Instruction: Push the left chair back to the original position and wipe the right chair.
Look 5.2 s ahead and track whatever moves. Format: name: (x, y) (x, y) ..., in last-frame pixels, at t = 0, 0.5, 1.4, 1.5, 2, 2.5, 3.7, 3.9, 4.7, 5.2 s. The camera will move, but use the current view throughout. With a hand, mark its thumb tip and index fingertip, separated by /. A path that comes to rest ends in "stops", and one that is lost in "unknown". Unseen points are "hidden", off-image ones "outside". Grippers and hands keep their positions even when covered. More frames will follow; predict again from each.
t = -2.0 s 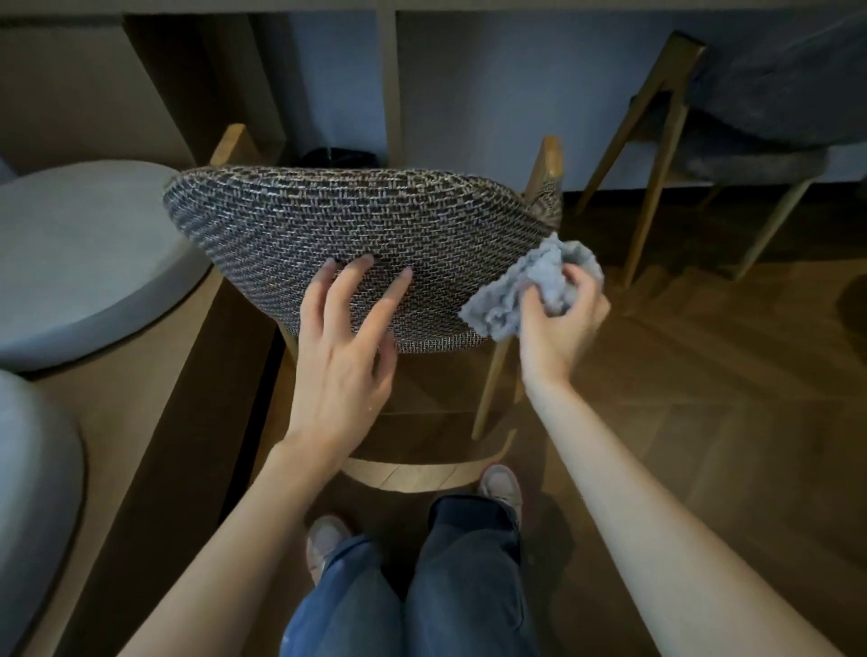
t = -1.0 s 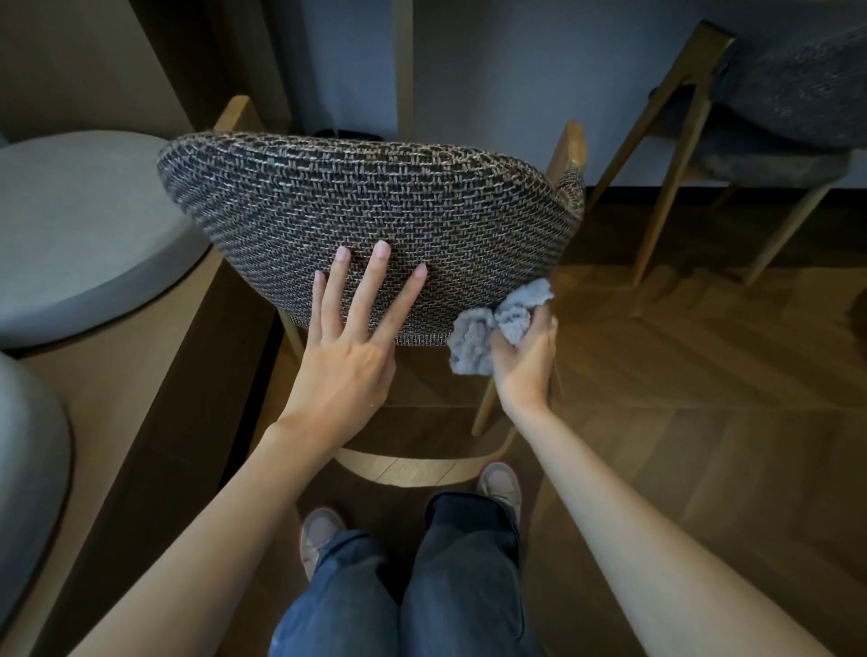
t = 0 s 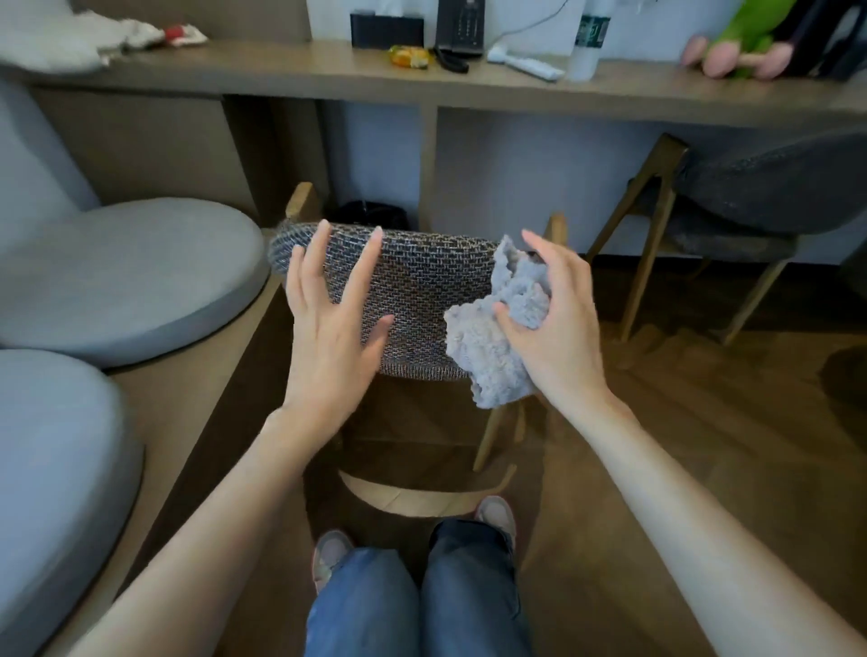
light grey fluffy cleaning cloth: (497, 325) (486, 307) (375, 380) (341, 362) (255, 223) (220, 196) (295, 201) (300, 221) (308, 249) (378, 280)
left hand: (387, 314)/(373, 234) (420, 261)/(397, 222) (364, 388)/(349, 368) (331, 362)/(314, 343) (265, 210)/(257, 205) (220, 177)/(223, 176) (324, 198)/(347, 165) (328, 213)/(347, 185) (340, 217)/(356, 187) (417, 244)/(433, 210)
right hand: (495, 305)/(524, 238) (499, 266)/(491, 220) (395, 312)/(399, 312) (361, 301)/(360, 294) (281, 189)/(280, 182) (329, 134)/(334, 143) (350, 218)/(356, 223) (341, 212)/(352, 232) (321, 230)/(363, 263) (414, 269)/(463, 294)

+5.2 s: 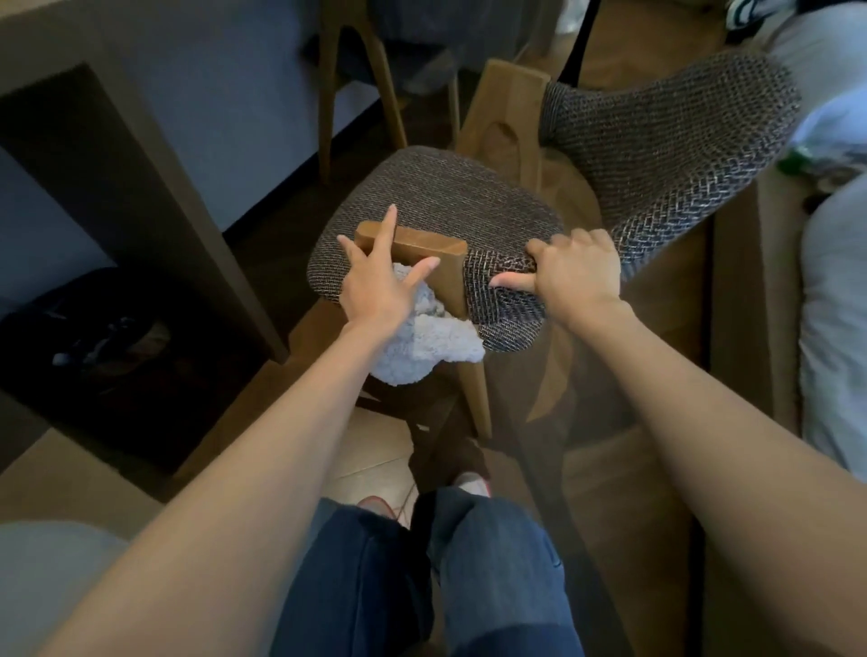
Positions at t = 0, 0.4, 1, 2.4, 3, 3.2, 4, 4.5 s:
light grey fluffy cleaning cloth: (421, 339) (447, 369) (413, 457) (444, 422) (431, 427) (444, 446) (430, 459) (438, 454)
left hand: (434, 254)/(387, 203) (414, 295)/(407, 264) (297, 393)/(300, 384) (423, 400)/(426, 406) (417, 417)/(433, 406) (421, 422)/(421, 398) (411, 420)/(404, 393) (412, 446)/(412, 410)
right hand: (489, 280)/(541, 255) (498, 302)/(483, 307) (495, 458)/(487, 453) (467, 397)/(470, 404) (437, 458)/(429, 406) (465, 417)/(450, 400) (461, 451)/(494, 375) (474, 440)/(468, 416)

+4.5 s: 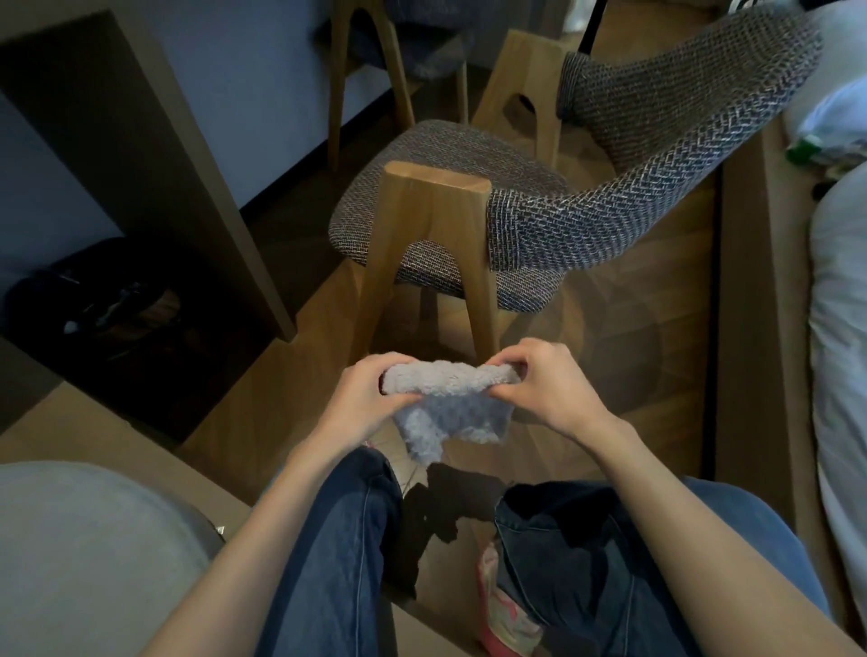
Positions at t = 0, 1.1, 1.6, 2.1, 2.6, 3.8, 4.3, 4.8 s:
light grey fluffy cleaning cloth: (450, 400) (412, 196) (391, 276) (381, 306) (411, 207) (483, 332) (490, 365) (471, 271)
left hand: (424, 392)/(424, 357) (436, 208)/(403, 156) (394, 286)/(350, 247) (383, 310)/(346, 286) (438, 209)/(373, 173) (506, 335)/(447, 328) (508, 367)/(464, 358) (487, 285)/(432, 260)
right hand: (486, 385)/(480, 363) (484, 191)/(482, 169) (453, 199)/(458, 166) (453, 199)/(458, 167) (497, 202)/(491, 172) (541, 234)/(530, 187) (549, 239)/(531, 196) (549, 246)/(533, 190)

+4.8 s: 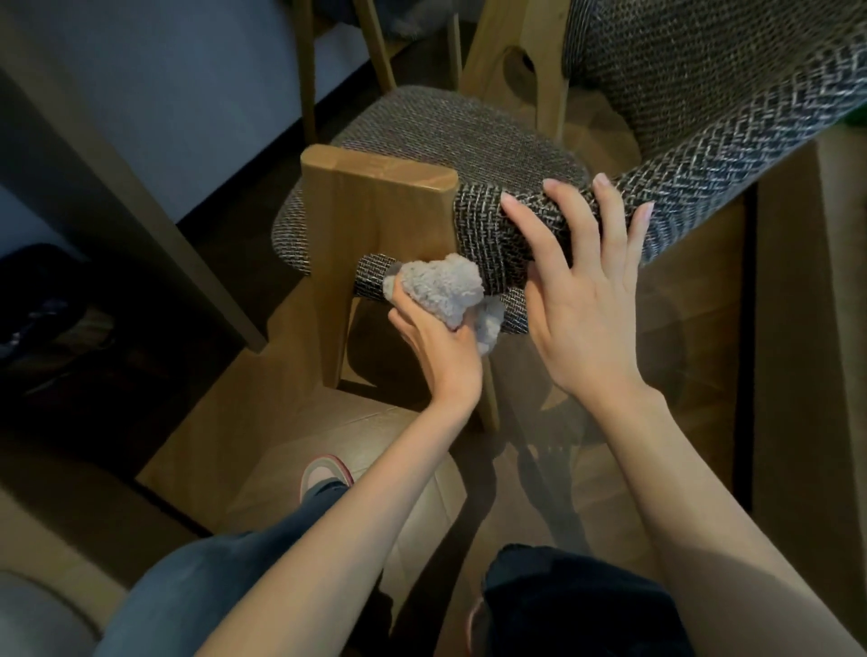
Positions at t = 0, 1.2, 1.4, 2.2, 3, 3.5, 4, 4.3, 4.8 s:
light grey fluffy cleaning cloth: (446, 291) (393, 365) (332, 457) (232, 337) outside (197, 68) (296, 173) (317, 198) (352, 207)
left hand: (468, 309)/(394, 277) (441, 397)/(357, 302) (420, 512)/(268, 348) (199, 297)/(228, 254) outside (216, 33)/(224, 62) (307, 162)/(298, 172) (314, 184)/(311, 186) (355, 194)/(352, 186)
right hand: (548, 267)/(522, 186) (484, 341)/(459, 303) (411, 424)/(343, 419) (309, 254)/(309, 220) outside (251, 44)/(275, 47) (321, 153)/(329, 129) (316, 157)/(316, 155) (353, 168)/(352, 174)

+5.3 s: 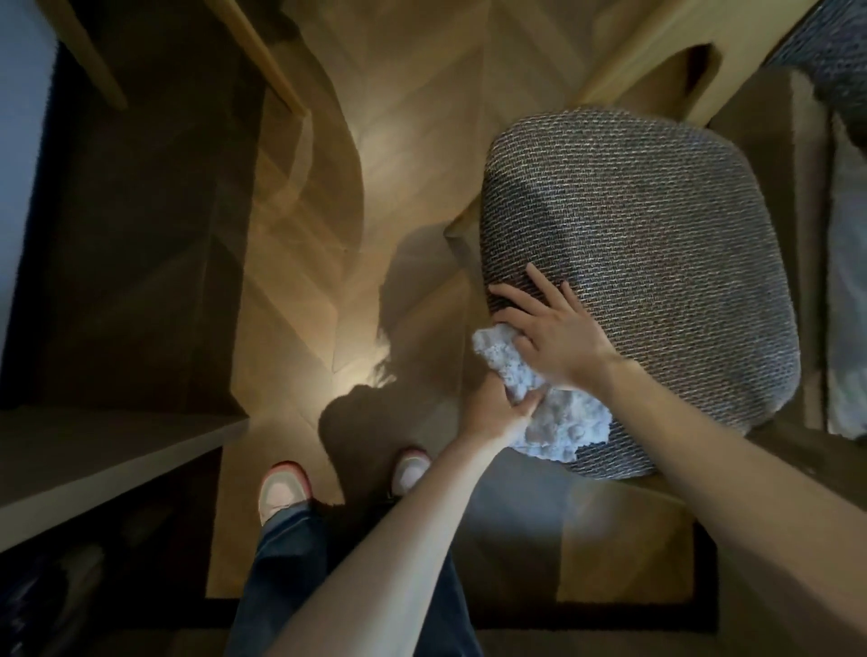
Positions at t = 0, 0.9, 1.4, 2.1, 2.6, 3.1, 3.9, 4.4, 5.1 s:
light grey fluffy cleaning cloth: (542, 400) (519, 156) (511, 204) (557, 378) (562, 401) (606, 463) (540, 323) (524, 264) (515, 167)
left hand: (542, 389)/(521, 389) (508, 173)/(524, 129) (511, 222)/(515, 183) (539, 390)/(573, 350) (532, 400)/(558, 379) (567, 461)/(597, 447) (498, 326)/(542, 301) (497, 252)/(526, 238) (481, 169)/(513, 154)
right hand: (509, 328)/(486, 314) (541, 151)/(550, 119) (528, 200)/(536, 168) (601, 402)/(603, 370) (528, 423)/(575, 397) (579, 481)/(626, 459) (523, 369)/(547, 342) (504, 296)/(525, 279) (505, 191)/(521, 177)

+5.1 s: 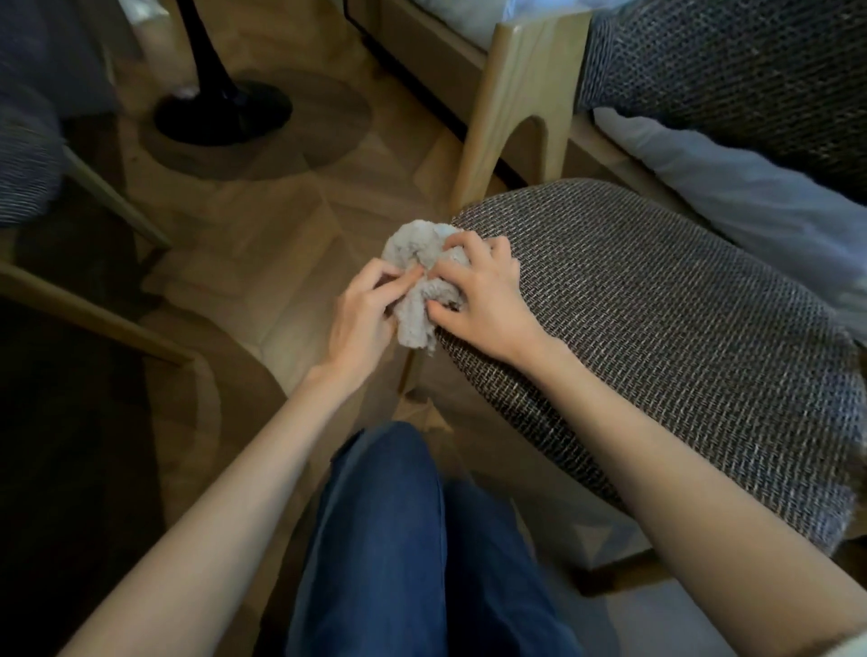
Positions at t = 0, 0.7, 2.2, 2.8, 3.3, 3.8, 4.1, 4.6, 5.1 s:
light grey fluffy cleaning cloth: (423, 278) (748, 517) (693, 568) (744, 535) (628, 579) (775, 549) (676, 585) (811, 644) outside
left hand: (391, 299)/(414, 268) (715, 571)/(752, 524) (816, 549)/(838, 513) (805, 548)/(837, 516) (802, 553)/(834, 516) (807, 558)/(829, 516) (794, 491)/(810, 462) (715, 437)/(717, 398) outside
right hand: (428, 302)/(434, 282) (777, 548)/(780, 539) (682, 576)/(720, 564) (736, 537)/(767, 541) (617, 563)/(650, 548) (722, 528)/(806, 542) (645, 585)/(687, 568) (782, 616)/(826, 602) outside

